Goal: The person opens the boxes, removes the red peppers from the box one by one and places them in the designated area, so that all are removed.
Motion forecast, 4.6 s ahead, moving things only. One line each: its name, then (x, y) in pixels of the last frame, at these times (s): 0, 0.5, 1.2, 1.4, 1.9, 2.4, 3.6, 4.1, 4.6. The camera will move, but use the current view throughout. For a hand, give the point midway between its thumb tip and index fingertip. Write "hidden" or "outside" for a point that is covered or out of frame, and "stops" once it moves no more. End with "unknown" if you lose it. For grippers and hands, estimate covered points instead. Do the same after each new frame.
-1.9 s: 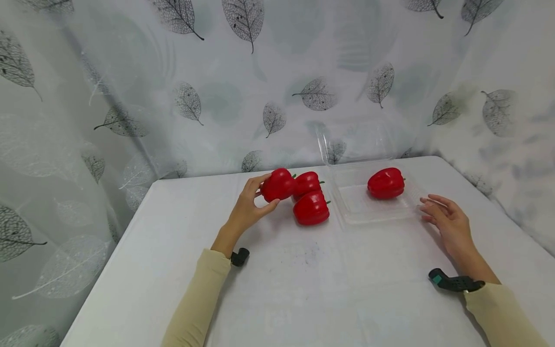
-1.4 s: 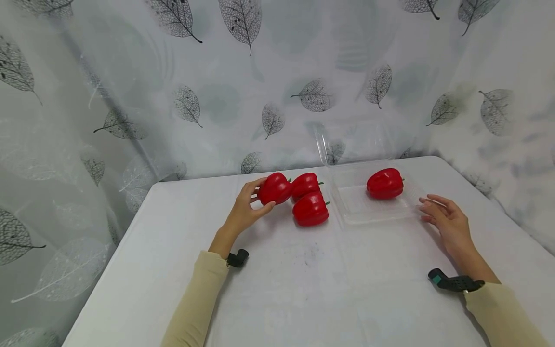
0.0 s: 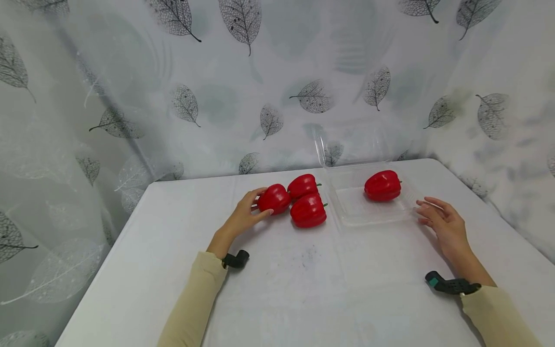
left hand: (272, 201) (271, 200) (270, 201) (271, 201) (270, 198) (271, 196) (276, 195) (282, 196) (293, 200)

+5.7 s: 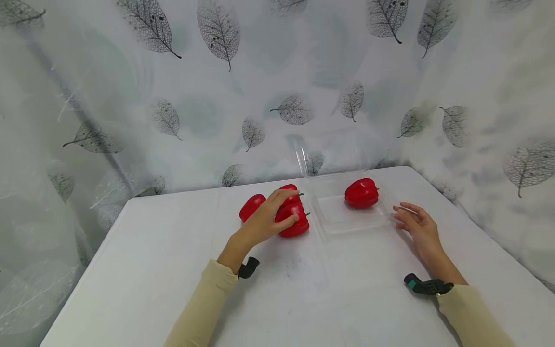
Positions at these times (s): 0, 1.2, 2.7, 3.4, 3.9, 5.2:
left hand: (300, 207) (334, 203) (360, 193) (364, 190) stops

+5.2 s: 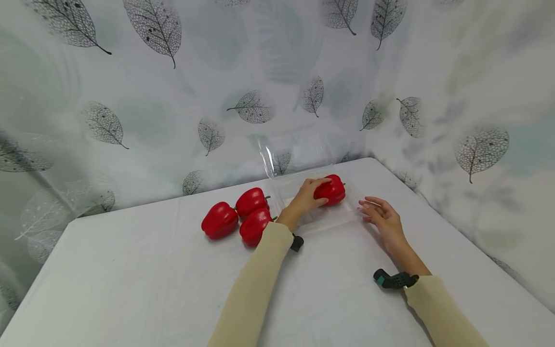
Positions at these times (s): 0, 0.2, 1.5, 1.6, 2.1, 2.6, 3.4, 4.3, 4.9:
left hand: (332, 190) (332, 190) (335, 188) (335, 188) (338, 188) (337, 190) (338, 192) (331, 200) (322, 205)

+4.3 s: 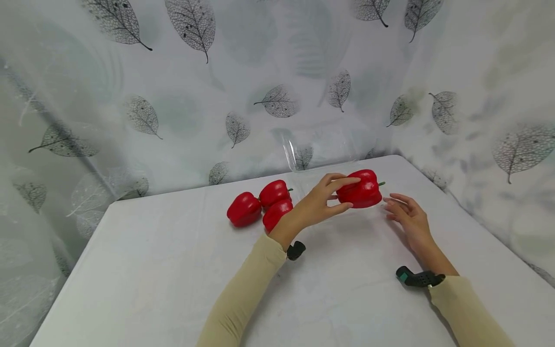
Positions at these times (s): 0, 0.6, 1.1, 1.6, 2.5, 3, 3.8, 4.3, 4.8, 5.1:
red bell pepper: (359, 189) (348, 192) (337, 195) (323, 196) (307, 201) (298, 206) (278, 212) (268, 216) (259, 221) (253, 224)
left hand: (356, 195) (346, 199) (334, 201) (321, 202) (304, 208) (294, 214) (276, 222) (268, 225) (256, 231) (251, 234)

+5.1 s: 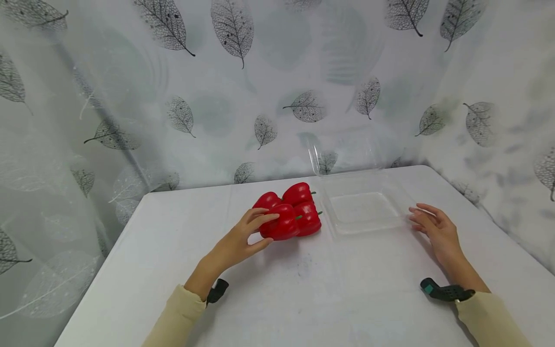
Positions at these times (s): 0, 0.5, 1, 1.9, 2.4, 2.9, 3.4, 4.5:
red bell pepper: (279, 222) (272, 225) (268, 229) (269, 237) stops
left hand: (277, 231) (269, 234) (266, 236) stops

